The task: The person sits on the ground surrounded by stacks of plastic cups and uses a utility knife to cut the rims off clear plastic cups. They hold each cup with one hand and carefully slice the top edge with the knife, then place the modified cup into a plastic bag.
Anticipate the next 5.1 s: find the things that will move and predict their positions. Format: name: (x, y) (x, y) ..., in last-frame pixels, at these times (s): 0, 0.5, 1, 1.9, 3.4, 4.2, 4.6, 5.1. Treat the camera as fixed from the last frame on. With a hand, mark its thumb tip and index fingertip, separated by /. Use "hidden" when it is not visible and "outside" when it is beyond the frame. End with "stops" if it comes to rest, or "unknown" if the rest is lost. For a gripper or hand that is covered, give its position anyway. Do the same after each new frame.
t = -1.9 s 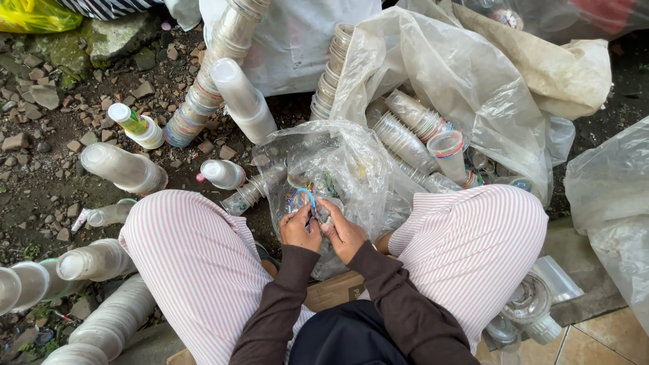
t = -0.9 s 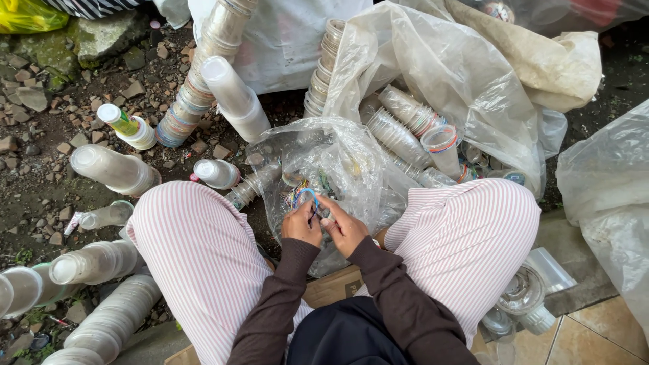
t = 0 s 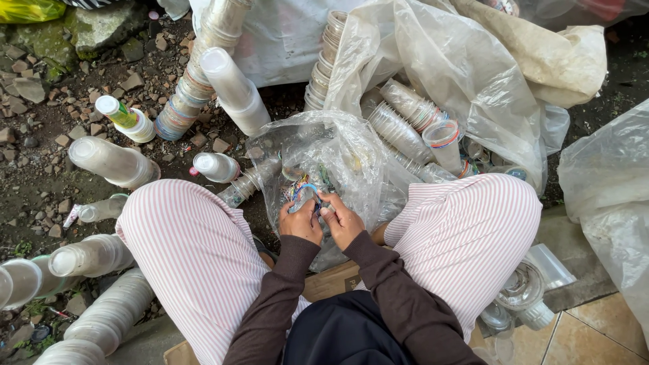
left hand: (312, 214)/(314, 203) (314, 212)/(316, 206) (311, 215)/(317, 207) (303, 216)/(311, 202) (306, 211)/(310, 197) (301, 217)/(313, 203) (316, 210)/(307, 218) (320, 209)/(315, 215)

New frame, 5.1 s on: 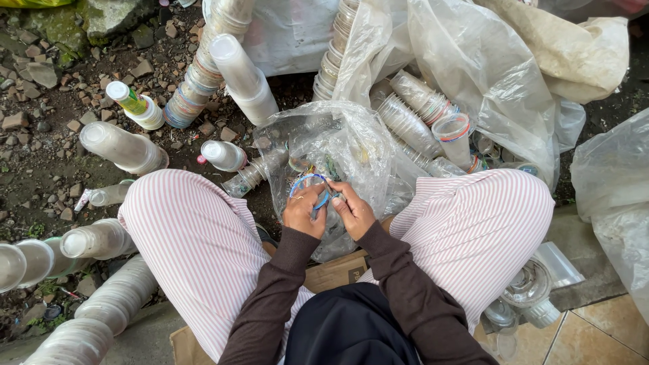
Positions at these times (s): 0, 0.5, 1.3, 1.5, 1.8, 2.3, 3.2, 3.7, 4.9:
red and black utility knife: (338, 198) (337, 199) (332, 200) (333, 203) (332, 203) (337, 197) (330, 202) (329, 201) (346, 215)
left hand: (326, 202)/(321, 208) (325, 202)/(312, 216) (317, 198)/(311, 199) (316, 198)/(312, 201) (314, 202)/(313, 202) (312, 205)/(313, 204) (307, 202)/(313, 203) (308, 195)/(311, 203) (317, 205)/(317, 189)
right hand: (335, 198)/(327, 184) (337, 201)/(326, 183) (329, 204)/(324, 180) (326, 206)/(320, 179) (326, 209)/(320, 185) (338, 197)/(329, 180) (327, 210)/(324, 194) (328, 211)/(324, 188) (340, 190)/(328, 184)

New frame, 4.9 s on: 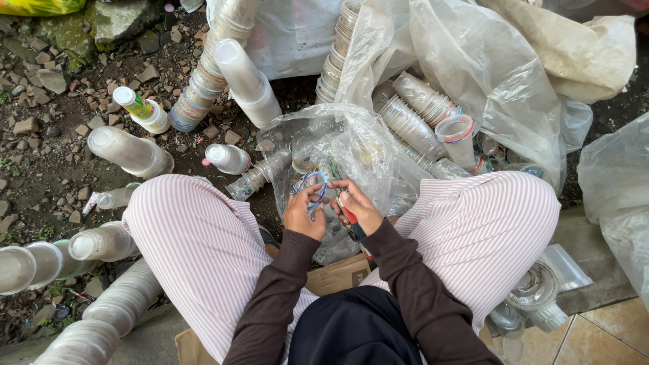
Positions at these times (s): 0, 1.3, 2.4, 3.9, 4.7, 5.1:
red and black utility knife: (350, 216) (338, 199) (361, 199) (345, 194) (353, 222) (339, 212)
left hand: (321, 206)/(320, 190) (326, 203)/(322, 209) (341, 218)/(335, 205) (326, 207)/(327, 210) (332, 205)/(321, 192) (317, 208)/(325, 209)
right hand: (344, 191)/(331, 184) (337, 201)/(329, 186) (339, 196)/(346, 194) (341, 191)/(337, 185) (347, 200)/(336, 184) (327, 215)/(325, 184)

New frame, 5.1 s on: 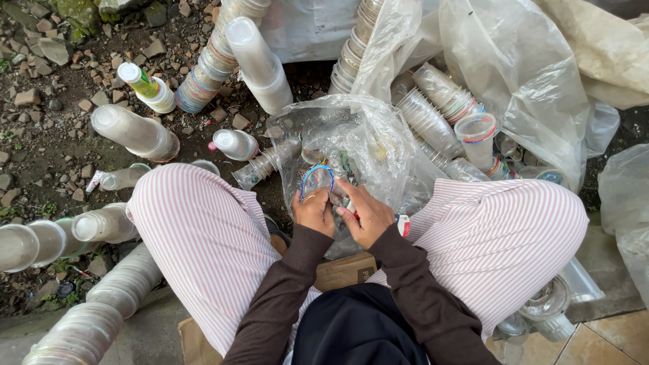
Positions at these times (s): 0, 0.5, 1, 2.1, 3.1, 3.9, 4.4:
clear plastic cup with blue rim: (316, 184) (318, 182) (314, 183) (321, 189) (329, 192) (333, 192) (331, 185)
red and black utility knife: (351, 207) (348, 202) (343, 199) (349, 191) (356, 187) (367, 189) (372, 192)
left hand: (328, 200)/(335, 202) (328, 201)/(335, 204) (321, 204)/(329, 192) (336, 204)/(335, 211) (345, 204)/(341, 213) (350, 211)/(339, 217) (340, 208)/(341, 180)
right hand: (338, 209)/(338, 178) (341, 204)/(341, 182) (340, 203)/(336, 175) (345, 198)/(342, 178) (352, 193)/(344, 175) (350, 184)/(352, 185) (350, 190)/(357, 192)

